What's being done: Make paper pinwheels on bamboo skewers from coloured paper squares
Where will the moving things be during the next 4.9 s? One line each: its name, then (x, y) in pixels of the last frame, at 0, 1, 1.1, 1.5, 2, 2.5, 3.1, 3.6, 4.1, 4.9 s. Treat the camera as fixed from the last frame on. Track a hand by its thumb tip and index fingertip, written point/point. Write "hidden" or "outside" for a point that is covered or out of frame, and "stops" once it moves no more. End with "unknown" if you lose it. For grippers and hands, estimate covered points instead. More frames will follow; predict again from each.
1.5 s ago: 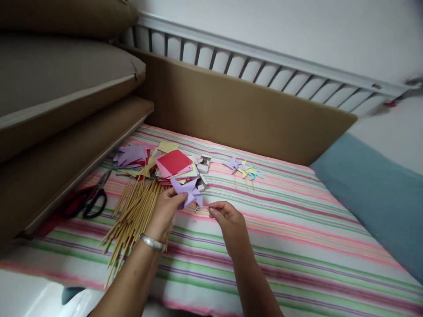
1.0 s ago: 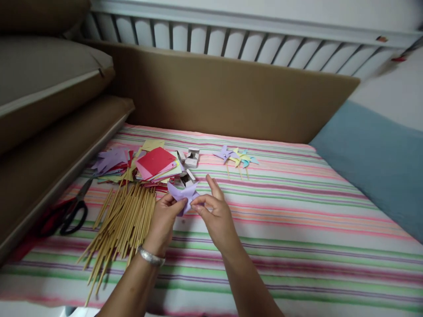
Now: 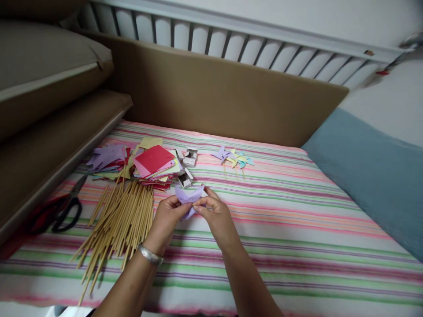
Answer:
purple paper pinwheel: (190, 199) (192, 203) (191, 204) (191, 203) (192, 204) (194, 205) (155, 190) (144, 184) (87, 176) (94, 180)
left hand: (194, 203)/(193, 198) (197, 206)/(196, 202) (197, 207)/(196, 202) (197, 207)/(195, 202) (196, 208)/(195, 205) (197, 208)/(195, 205) (159, 189)/(158, 182) (148, 184)/(146, 178) (97, 178)/(91, 176) (103, 183)/(102, 178)
right hand: (196, 206)/(194, 205) (197, 207)/(199, 209) (197, 207)/(199, 209) (196, 207)/(198, 209) (195, 207)/(197, 209) (196, 207)/(199, 203) (198, 170)/(193, 164) (185, 167)/(189, 163) (184, 178)/(183, 174) (154, 232)/(158, 229)

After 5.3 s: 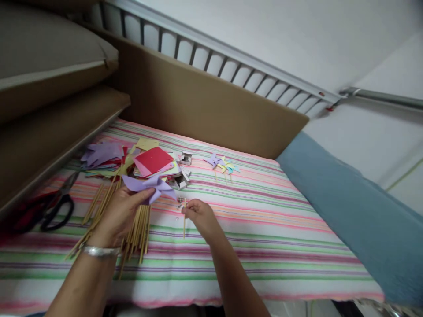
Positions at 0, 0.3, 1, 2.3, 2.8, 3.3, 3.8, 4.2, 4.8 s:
purple paper pinwheel: (152, 187) (188, 208) (199, 210) (195, 211) stops
bamboo skewer: (184, 219) (201, 200) (205, 203) (201, 205) stops
left hand: (155, 189)/(154, 182) (189, 210)/(188, 206) (197, 205)/(201, 203) (187, 207)/(193, 205) (188, 207)/(192, 205) stops
right hand: (181, 209)/(182, 211) (201, 199)/(198, 198) (204, 201)/(200, 200) (197, 202)/(194, 202) (197, 201)/(193, 202) stops

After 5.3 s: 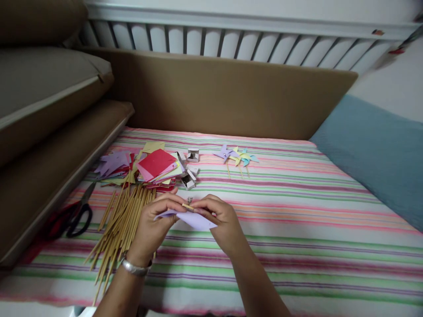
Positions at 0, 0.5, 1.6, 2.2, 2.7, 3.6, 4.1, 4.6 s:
purple paper pinwheel: (188, 218) (188, 219) (186, 218) (183, 211) (177, 207) (261, 167) (265, 154) (257, 156)
bamboo skewer: (196, 210) (195, 211) (188, 210) hidden hidden (262, 185) (266, 165) (260, 166)
left hand: (186, 212)/(187, 213) (185, 213)/(185, 214) (182, 211)/(182, 213) (179, 207)/(176, 205) (177, 209)/(171, 200) (182, 196)/(176, 184) (183, 194)/(177, 185) (174, 191)/(170, 182)
right hand: (194, 206)/(188, 208) (193, 207)/(187, 209) (193, 210)/(183, 209) (194, 210)/(181, 207) (188, 211)/(181, 211) (261, 186)/(260, 186) (263, 167)/(267, 166) (262, 167)/(265, 165)

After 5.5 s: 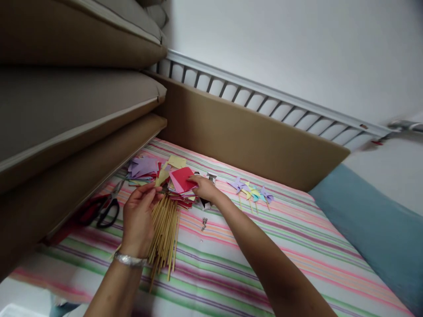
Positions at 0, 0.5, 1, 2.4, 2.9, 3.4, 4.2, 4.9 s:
red paper square: (184, 179) (183, 179) (183, 178) (214, 211) (212, 212) (217, 216) (218, 219) (207, 213)
left hand: (157, 189)/(154, 185) (156, 190)/(154, 186) (159, 190)/(156, 186) (203, 207)/(205, 201) (211, 212)/(208, 206) (218, 218)/(214, 217) (219, 220)/(215, 219) (204, 211)/(200, 207)
right hand: (195, 189)/(185, 179) (191, 189)/(185, 182) (190, 185)/(185, 183) (224, 230)/(215, 224) (216, 233)/(209, 232) (218, 227)/(218, 229) (220, 224)/(219, 229) (213, 233)/(208, 231)

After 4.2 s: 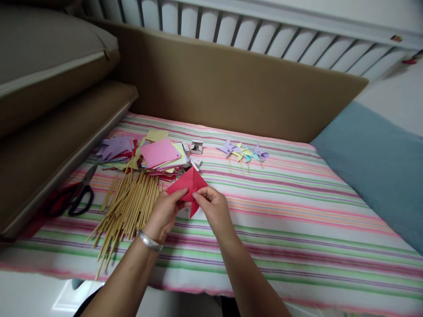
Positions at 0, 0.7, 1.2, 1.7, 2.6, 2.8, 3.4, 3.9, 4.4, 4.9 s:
red paper square: (190, 188) (176, 185) (183, 183) (183, 187) (185, 190) (203, 180) (178, 185) (174, 184) (179, 184) (187, 189)
left hand: (191, 189)/(189, 188) (173, 182)/(172, 179) (183, 187)/(182, 181) (184, 188)/(180, 180) (184, 182)/(179, 179) (180, 182)/(172, 177) (173, 185)/(174, 179) (170, 182)/(171, 176) (177, 183)/(177, 180) (189, 188)/(187, 186)
right hand: (195, 192)/(195, 197) (186, 203)/(180, 202) (190, 197)/(187, 199) (204, 188)/(204, 181) (200, 188)/(197, 186) (207, 184)/(207, 185) (190, 200)/(182, 192) (189, 202)/(180, 198) (185, 201)/(182, 201) (193, 194)/(192, 197)

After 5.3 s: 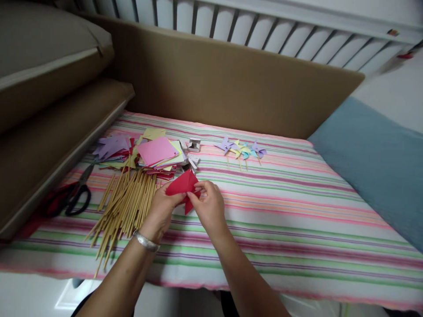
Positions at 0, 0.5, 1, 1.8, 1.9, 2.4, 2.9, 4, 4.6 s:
red paper square: (186, 188) (189, 196) (190, 196) (181, 190) (174, 185) (173, 185) (185, 190) (204, 206) (206, 193)
left hand: (191, 193)/(185, 182) (190, 198)/(188, 187) (191, 195)/(187, 181) (180, 187)/(178, 187) (173, 185)/(171, 183) (172, 185)/(170, 185) (185, 194)/(185, 193) (202, 209)/(199, 209) (206, 194)/(205, 192)
right hand: (192, 192)/(195, 185) (190, 197)/(196, 174) (192, 194)/(195, 177) (194, 188)/(200, 174) (195, 190)/(196, 178) (182, 201)/(177, 202) (188, 196)/(186, 199) (204, 207)/(200, 180) (207, 188)/(214, 171)

